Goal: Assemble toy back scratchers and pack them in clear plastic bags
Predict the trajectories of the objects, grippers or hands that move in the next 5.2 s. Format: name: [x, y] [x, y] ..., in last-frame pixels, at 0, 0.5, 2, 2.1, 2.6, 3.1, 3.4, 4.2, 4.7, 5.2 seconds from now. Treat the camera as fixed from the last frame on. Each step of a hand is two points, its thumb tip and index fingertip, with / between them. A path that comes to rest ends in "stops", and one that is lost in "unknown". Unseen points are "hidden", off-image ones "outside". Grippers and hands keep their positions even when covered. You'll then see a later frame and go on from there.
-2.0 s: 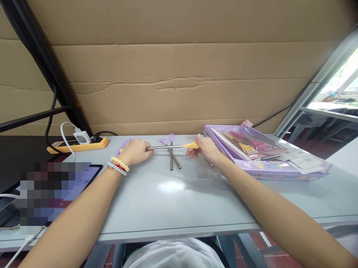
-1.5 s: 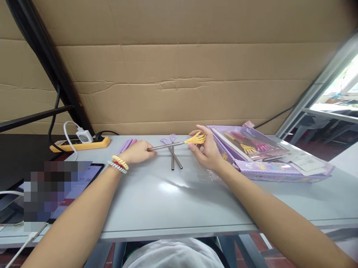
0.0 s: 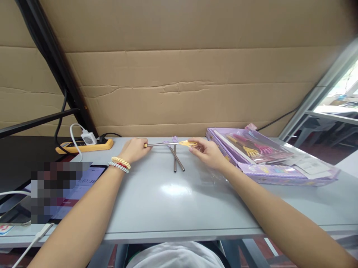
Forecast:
yellow toy back scratcher: [164, 144] [166, 142] [166, 150] [165, 150] [169, 151] [171, 152] [172, 152] [171, 154] [173, 155] [176, 151]
left hand: [149, 147]/[146, 149] [150, 144]/[142, 149] [149, 151]/[145, 155] [149, 151]/[145, 156] [154, 151]/[149, 155] [160, 147]/[154, 153] [160, 147]/[155, 153] [151, 145]/[145, 149] [149, 147]/[150, 148] [153, 146]/[150, 149]
right hand: [190, 148]/[188, 142] [193, 144]/[191, 140] [185, 159]/[183, 152] [187, 155]/[183, 152] [188, 151]/[187, 156] [185, 154]/[188, 161] [184, 154]/[187, 161] [185, 160]/[189, 167] [185, 160]/[194, 168] [187, 157]/[196, 166]

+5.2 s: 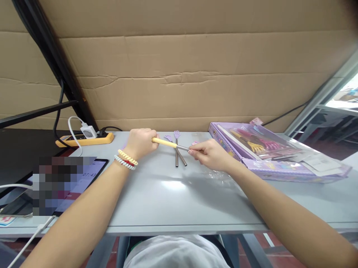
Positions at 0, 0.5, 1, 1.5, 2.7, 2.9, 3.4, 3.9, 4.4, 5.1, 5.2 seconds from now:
yellow toy back scratcher: [178, 146] [174, 149] [178, 152] [179, 152] [179, 152] [180, 153] [170, 148] [170, 151] stops
clear plastic bag: [213, 173] [213, 173] [213, 173] [213, 173] [213, 173] [213, 173] [213, 173] [213, 173] [209, 166] stops
left hand: [155, 140]/[152, 143] [162, 147]/[158, 150] [169, 152]/[156, 159] [173, 153]/[164, 159] [175, 155]/[166, 160] [178, 156]/[179, 157] [170, 149]/[171, 152] [169, 153]/[169, 155] [168, 154]/[168, 157] stops
right hand: [190, 152]/[199, 161] [187, 155]/[183, 159] [188, 155]/[190, 162] [191, 155]/[194, 163] [190, 154]/[190, 156] [187, 153]/[187, 152] [193, 151]/[194, 140] [196, 156]/[198, 150] [199, 154]/[202, 150] stops

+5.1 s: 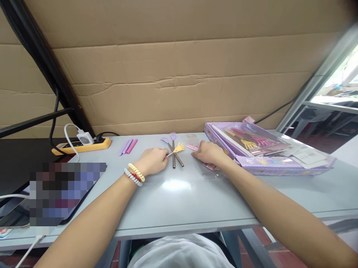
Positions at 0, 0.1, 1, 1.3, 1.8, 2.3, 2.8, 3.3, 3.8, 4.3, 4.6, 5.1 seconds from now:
yellow toy back scratcher: [167, 155] [168, 155] [168, 155] [163, 148] [173, 149] [201, 147] [205, 155] [200, 152] [206, 145] [203, 148] [204, 146] [197, 155]
clear plastic bag: [204, 162] [203, 162] [197, 144] [197, 144] [189, 163] [191, 162] [195, 165] [195, 160] [185, 150] [181, 163] [172, 153] [161, 163]
left hand: [165, 158]/[165, 160] [165, 158]/[165, 160] [166, 157]/[166, 160] [163, 150]/[163, 151] [174, 150]/[177, 151] [190, 167]/[191, 151] [189, 184]/[192, 175] [189, 183]/[191, 169] [175, 151]/[169, 146] [165, 141]/[164, 147] [158, 141]/[155, 147] [161, 138]/[158, 154]
right hand: [194, 153]/[201, 150] [196, 153]/[200, 149] [195, 137]/[194, 139] [193, 136]/[195, 140] [180, 150]/[179, 153] [193, 130]/[196, 144] [191, 155]/[198, 158] [190, 152]/[195, 149] [200, 152]/[206, 146] [194, 147]/[203, 148] [194, 132]/[200, 143] [186, 163]/[196, 157]

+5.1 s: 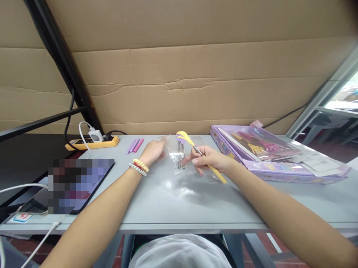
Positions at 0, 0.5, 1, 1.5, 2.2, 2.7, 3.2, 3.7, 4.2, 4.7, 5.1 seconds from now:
yellow toy back scratcher: [203, 156] [212, 143] [208, 146] [203, 150] [204, 152] [202, 153] [202, 153] [201, 154] [201, 154] [201, 152] [203, 151]
clear plastic bag: [178, 160] [186, 153] [169, 134] [177, 144] [160, 135] [168, 147] [168, 149] [169, 151] [165, 148] stops
left hand: [167, 138]/[164, 154] [186, 168]/[172, 170] [173, 133]/[172, 145] [179, 140]/[183, 136] [148, 126]/[140, 119] [153, 134]/[152, 126] [185, 166]/[189, 145] [186, 164]/[191, 153] [181, 153]/[182, 157] [180, 152]/[185, 144] [185, 156]/[177, 163]
right hand: [192, 164]/[202, 158] [218, 124]/[213, 142] [198, 137]/[193, 146] [187, 153]/[203, 151] [193, 154]/[202, 151] [191, 156]/[199, 152] [189, 154]/[196, 152] [187, 155]/[191, 153] [185, 158]/[189, 153] [189, 151]/[191, 154] [191, 150]/[195, 143]

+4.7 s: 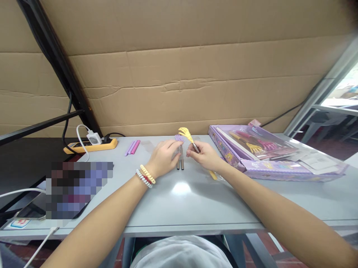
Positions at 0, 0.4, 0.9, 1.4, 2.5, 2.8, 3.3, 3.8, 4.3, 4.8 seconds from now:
clear plastic bag: [163, 148] [165, 148] [174, 130] [172, 141] [163, 135] [162, 134] [160, 134] [165, 136] [164, 135] [166, 137]
left hand: [178, 153]/[183, 145] [183, 157]/[176, 164] [183, 150]/[181, 142] [181, 149]/[180, 148] [175, 140]/[175, 140] [174, 137]/[173, 141] [171, 134]/[169, 142] [175, 137]/[177, 145] [164, 130]/[172, 140] [174, 137]/[178, 144]
right hand: [187, 152]/[190, 154] [189, 150]/[193, 143] [188, 151]/[192, 144] [184, 153]/[186, 151] [188, 152]/[194, 158] [188, 153]/[195, 159] stops

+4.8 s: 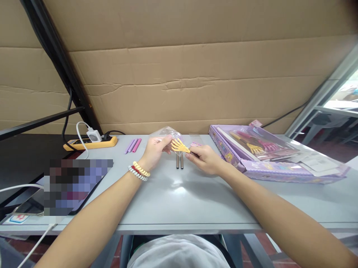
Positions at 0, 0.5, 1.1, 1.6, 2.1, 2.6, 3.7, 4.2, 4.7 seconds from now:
yellow toy back scratcher: [196, 155] [196, 155] [191, 154] [175, 144] [175, 144] [175, 144] [170, 141] [166, 145] [165, 147]
clear plastic bag: [166, 136] [170, 136] [167, 138] [151, 129] [152, 129] [153, 130] [150, 126] [148, 127] [146, 131]
left hand: [174, 136]/[178, 143] [179, 140]/[180, 147] [181, 143]/[182, 147] [159, 127]/[160, 130] [162, 129]/[162, 133] [164, 130]/[163, 133] [164, 129]/[164, 134] [162, 128]/[160, 131] [158, 128]/[159, 134]
right hand: [187, 155]/[196, 160] [186, 154]/[196, 161] [184, 157]/[194, 162] [184, 157]/[193, 162] [184, 156]/[193, 161] [184, 156]/[193, 162] [183, 160]/[178, 153] [185, 172]/[174, 154] [186, 176]/[175, 154]

